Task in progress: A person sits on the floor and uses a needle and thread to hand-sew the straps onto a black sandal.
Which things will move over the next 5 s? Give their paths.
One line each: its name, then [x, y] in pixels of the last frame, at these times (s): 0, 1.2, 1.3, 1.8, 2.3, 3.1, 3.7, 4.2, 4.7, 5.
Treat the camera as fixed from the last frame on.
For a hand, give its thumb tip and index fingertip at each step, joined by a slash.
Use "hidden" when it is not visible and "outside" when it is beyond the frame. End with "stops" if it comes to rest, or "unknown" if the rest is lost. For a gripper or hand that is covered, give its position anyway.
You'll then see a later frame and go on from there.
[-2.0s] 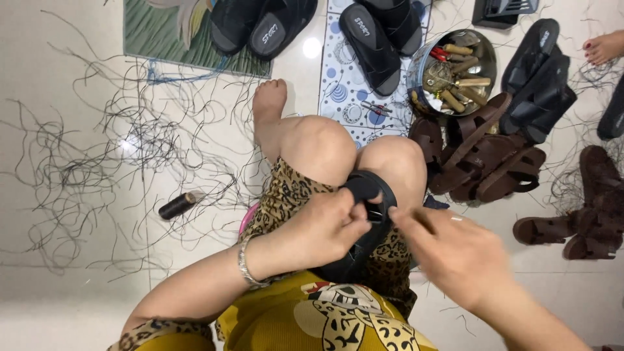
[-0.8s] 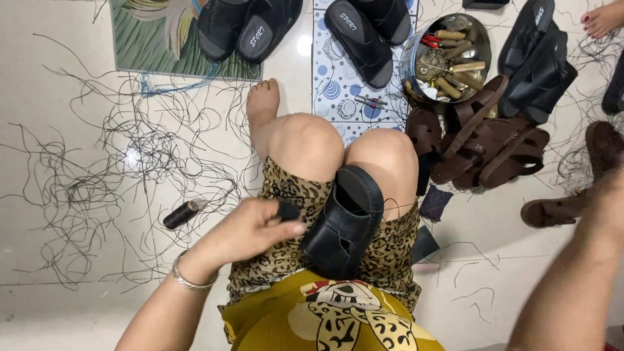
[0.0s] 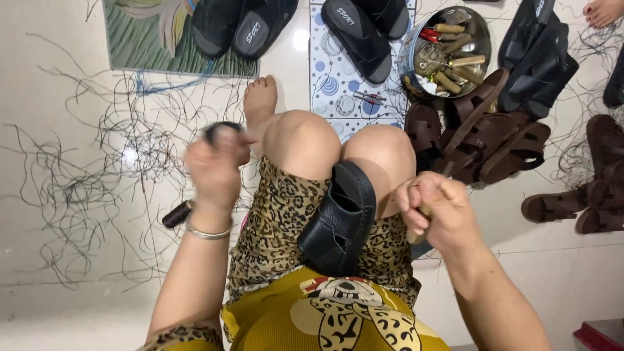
wooden-handled sewing awl: [421, 219] [415, 213] [415, 211] [389, 208] [382, 207] [428, 237] [426, 218] [424, 205] [453, 196] [407, 213]
black sewing thread: [386, 198] hidden hidden hidden [353, 213] [382, 223] [398, 207] [294, 183] [309, 172] [301, 178]
left hand: [231, 131]/[246, 141] [358, 193]/[360, 180] [358, 193]/[358, 183] [352, 198]/[343, 184] [338, 203]/[343, 189] [340, 218]/[341, 183] [299, 203]/[319, 205] [214, 121]/[243, 141] [154, 147]/[161, 161] [236, 157]/[221, 154]
right hand: [423, 184]/[419, 206] [432, 236]/[392, 199] [428, 233]/[392, 202] [389, 215]/[396, 201] [388, 208]/[386, 196] [405, 245]/[385, 231] [483, 173]/[478, 152] [427, 181]/[420, 206] [446, 217]/[435, 175] [423, 235]/[393, 213]

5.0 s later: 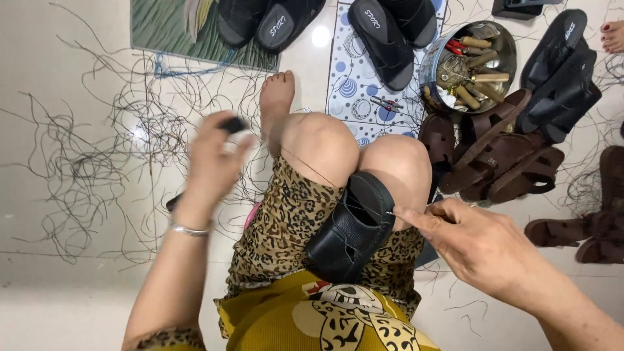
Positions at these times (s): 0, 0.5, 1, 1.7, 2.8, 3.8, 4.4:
wooden-handled sewing awl: [421, 217] [427, 216] [402, 212] [400, 212] [452, 229] hidden [433, 237]
black sewing thread: [314, 172] [335, 189] [368, 215] [356, 215] [410, 215] [417, 198] [260, 154]
left hand: [251, 145]/[236, 141] [370, 199]/[367, 194] [355, 223]/[327, 228] [331, 273]/[336, 267] [355, 199]/[354, 201] [352, 227]/[360, 213] [211, 109]/[250, 105]
right hand: [436, 240]/[407, 216] [440, 242]/[411, 210] [409, 225]/[409, 205] [405, 218]/[404, 200] [451, 233]/[439, 230] [470, 183]/[472, 190] [417, 235]/[403, 230]

